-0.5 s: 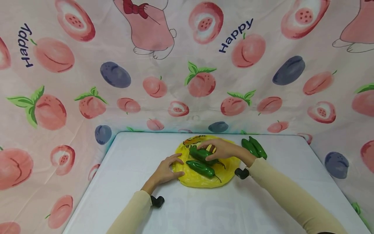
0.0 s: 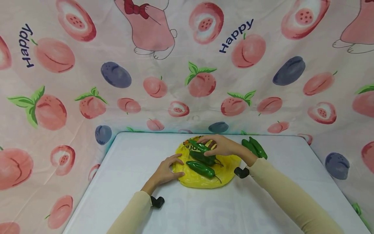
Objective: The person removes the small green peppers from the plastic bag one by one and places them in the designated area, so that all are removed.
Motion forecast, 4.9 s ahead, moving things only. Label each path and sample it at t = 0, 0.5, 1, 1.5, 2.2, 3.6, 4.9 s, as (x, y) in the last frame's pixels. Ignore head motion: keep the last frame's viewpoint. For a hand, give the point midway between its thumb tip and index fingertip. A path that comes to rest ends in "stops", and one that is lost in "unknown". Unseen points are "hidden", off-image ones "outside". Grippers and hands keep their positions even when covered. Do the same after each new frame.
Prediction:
small green pepper: (200, 148) (209, 146) (223, 143) (239, 140) (263, 142) (271, 145) (268, 150)
right hand: (201, 149) (207, 146) (222, 143) (238, 141) (262, 142) (269, 142) (266, 147)

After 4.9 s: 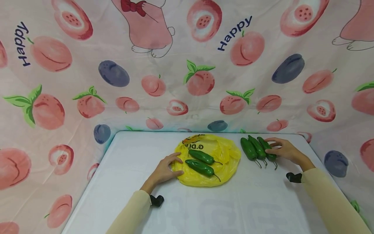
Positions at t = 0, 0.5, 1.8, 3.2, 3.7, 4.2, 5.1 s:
right hand: (265, 146) (264, 146) (264, 146) (264, 137) (262, 131) (258, 129) (241, 129)

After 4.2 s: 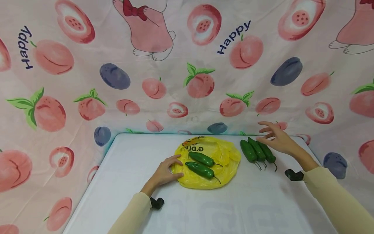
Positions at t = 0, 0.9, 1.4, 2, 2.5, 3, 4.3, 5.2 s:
right hand: (258, 131) (241, 131) (229, 134) (217, 139) (208, 143) (201, 149) (199, 157) (199, 158)

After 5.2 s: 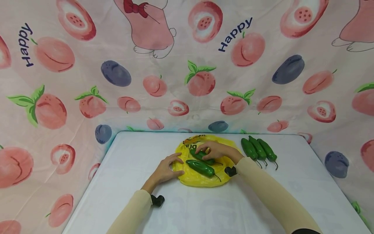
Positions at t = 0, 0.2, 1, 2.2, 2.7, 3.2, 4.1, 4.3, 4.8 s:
small green pepper: (202, 156) (202, 156) (201, 153) (203, 143) (208, 145) (219, 149) (249, 159) (255, 163) (258, 167)
right hand: (200, 157) (200, 157) (199, 154) (201, 143) (206, 144) (216, 149) (246, 158) (251, 160) (254, 163)

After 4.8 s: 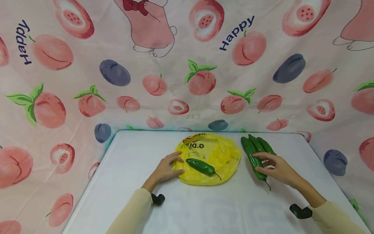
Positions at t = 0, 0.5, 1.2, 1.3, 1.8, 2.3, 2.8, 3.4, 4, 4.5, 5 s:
right hand: (254, 162) (254, 164) (252, 168) (252, 169) (252, 169) (252, 170) (251, 170) (253, 170) (256, 167) (258, 158) (252, 151)

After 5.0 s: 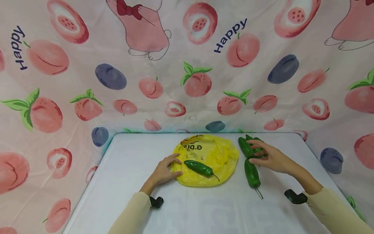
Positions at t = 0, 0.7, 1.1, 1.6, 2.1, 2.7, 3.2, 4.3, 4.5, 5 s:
right hand: (249, 151) (235, 150) (223, 151) (210, 154) (203, 157) (198, 162) (196, 166) stops

